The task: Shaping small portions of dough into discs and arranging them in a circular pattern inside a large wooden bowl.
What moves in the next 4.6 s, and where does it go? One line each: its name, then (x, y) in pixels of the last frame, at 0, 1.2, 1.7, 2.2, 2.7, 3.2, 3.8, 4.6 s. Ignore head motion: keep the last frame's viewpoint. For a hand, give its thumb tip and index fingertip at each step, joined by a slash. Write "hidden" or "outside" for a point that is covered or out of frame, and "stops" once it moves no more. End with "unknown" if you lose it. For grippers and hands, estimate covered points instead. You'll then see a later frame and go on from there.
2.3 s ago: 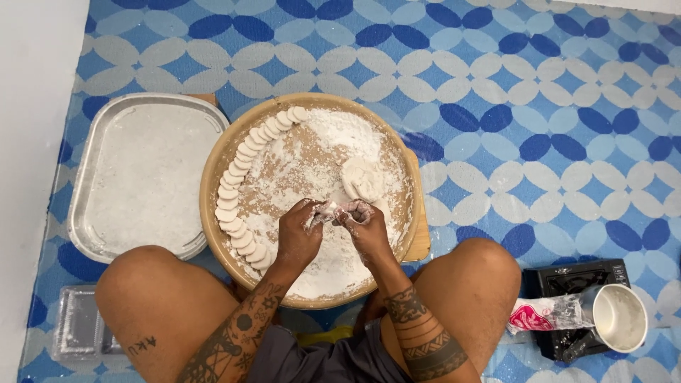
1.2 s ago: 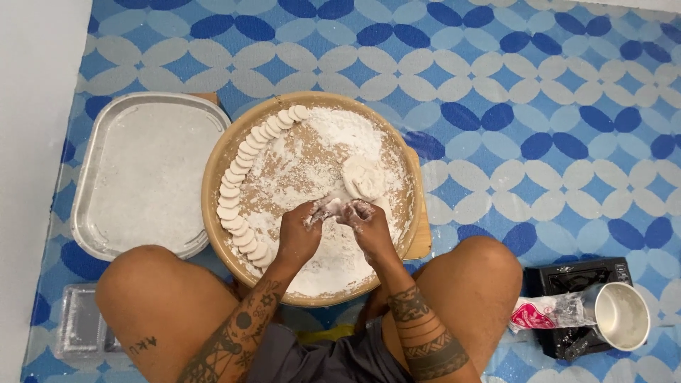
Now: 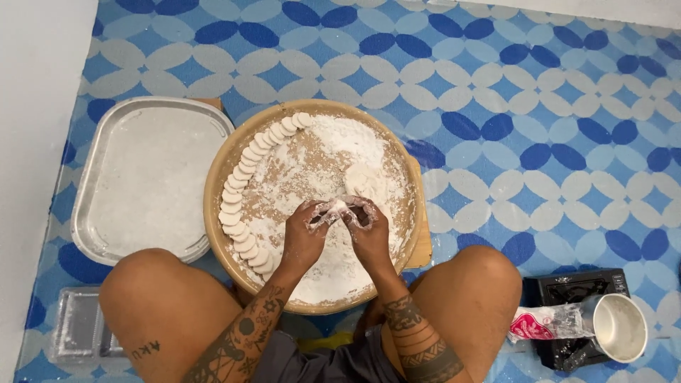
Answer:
left hand: (330, 218)/(329, 207) (332, 221)/(332, 210) (326, 209)/(328, 213) (322, 206)/(327, 213) (327, 218)/(328, 221) (327, 215)/(326, 204) (328, 211)/(328, 211) (324, 225)/(329, 213)
right hand: (340, 210)/(346, 201) (342, 212)/(344, 212) (345, 206)/(339, 204) (334, 217)/(340, 206) (336, 213)/(336, 206) (338, 215)/(336, 212) (337, 209)/(341, 200) (339, 214)/(342, 200)

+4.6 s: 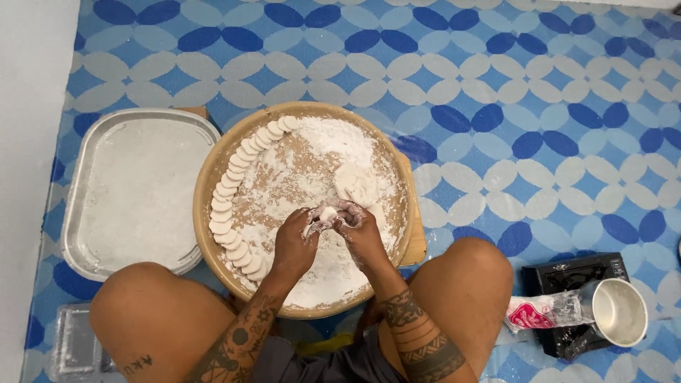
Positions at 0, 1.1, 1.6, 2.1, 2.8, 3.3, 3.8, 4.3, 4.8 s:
left hand: (315, 228)/(318, 215) (314, 224)/(321, 218) (318, 214)/(311, 198) (321, 222)/(324, 208) (314, 215)/(315, 209) (311, 218)/(313, 209) (311, 221)/(309, 209) (315, 223)/(317, 213) (321, 224)/(320, 213)

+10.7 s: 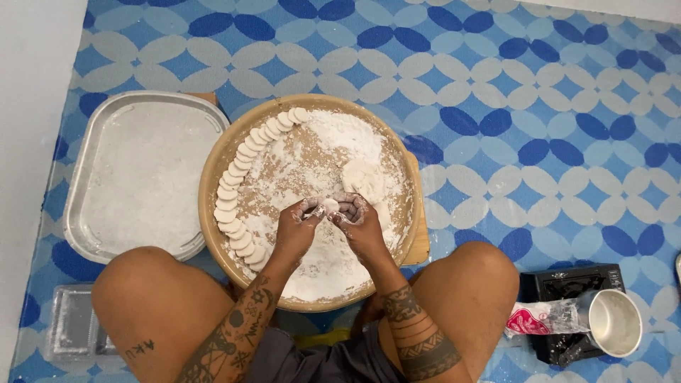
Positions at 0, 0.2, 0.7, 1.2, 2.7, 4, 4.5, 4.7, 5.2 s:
right hand: (330, 214)/(337, 198) (330, 212)/(338, 195) (336, 202)/(334, 204) (339, 202)/(334, 208) (338, 203)/(335, 198) (340, 204)/(336, 204) (332, 209)/(337, 196) (329, 211)/(334, 201) (337, 206)/(335, 206)

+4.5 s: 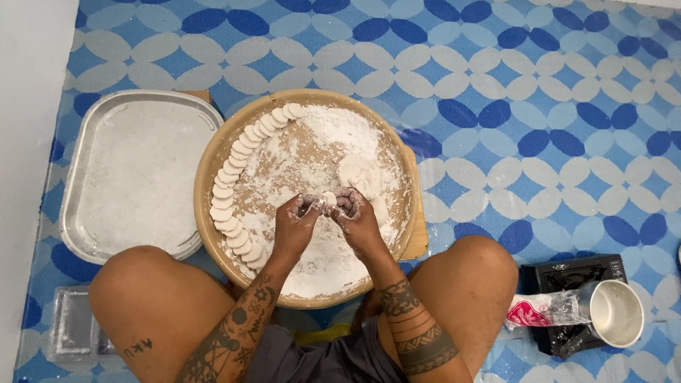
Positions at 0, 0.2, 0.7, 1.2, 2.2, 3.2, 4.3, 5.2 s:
small white dough disc: (328, 200) (324, 200) (328, 202) (329, 200) (328, 200) (322, 201) (305, 110) (299, 112)
small white dough portion: hidden hidden hidden hidden hidden hidden (370, 185) (334, 211)
left hand: (313, 206)/(314, 209) (306, 201)/(310, 209) (320, 205)/(319, 202) (329, 207)/(327, 204) (318, 205)/(320, 202) (311, 210)/(310, 206) (306, 132)/(303, 124) (325, 207)/(329, 203)
right hand: (327, 206)/(332, 192) (325, 207)/(330, 197) (332, 203)/(330, 203) (339, 195)/(335, 193) (326, 200)/(327, 197) (336, 205)/(344, 190) (363, 188)/(373, 180) (343, 207)/(340, 194)

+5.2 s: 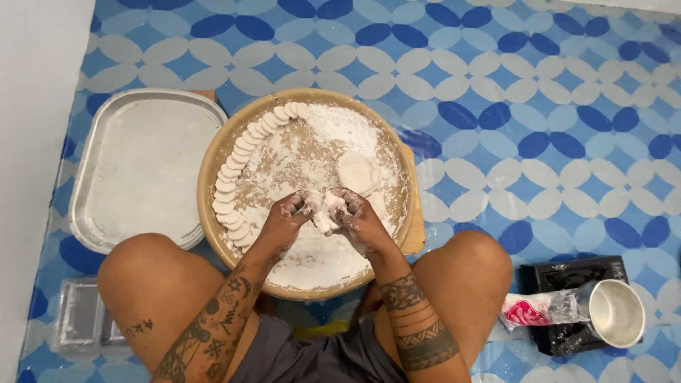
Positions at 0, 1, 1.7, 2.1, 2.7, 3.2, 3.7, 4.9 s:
left hand: (315, 205)/(319, 201) (306, 212)/(303, 202) (315, 220)/(319, 207) (318, 228)/(316, 209) (311, 219)/(311, 221) (321, 216)/(312, 207) (313, 220)/(305, 200) (312, 216)/(310, 202)
right hand: (333, 206)/(330, 194) (325, 223)/(331, 190) (323, 207)/(326, 199) (321, 210)/(320, 206) (324, 217)/(323, 211) (328, 202)/(324, 202) (323, 203)/(323, 206) (320, 208)/(321, 201)

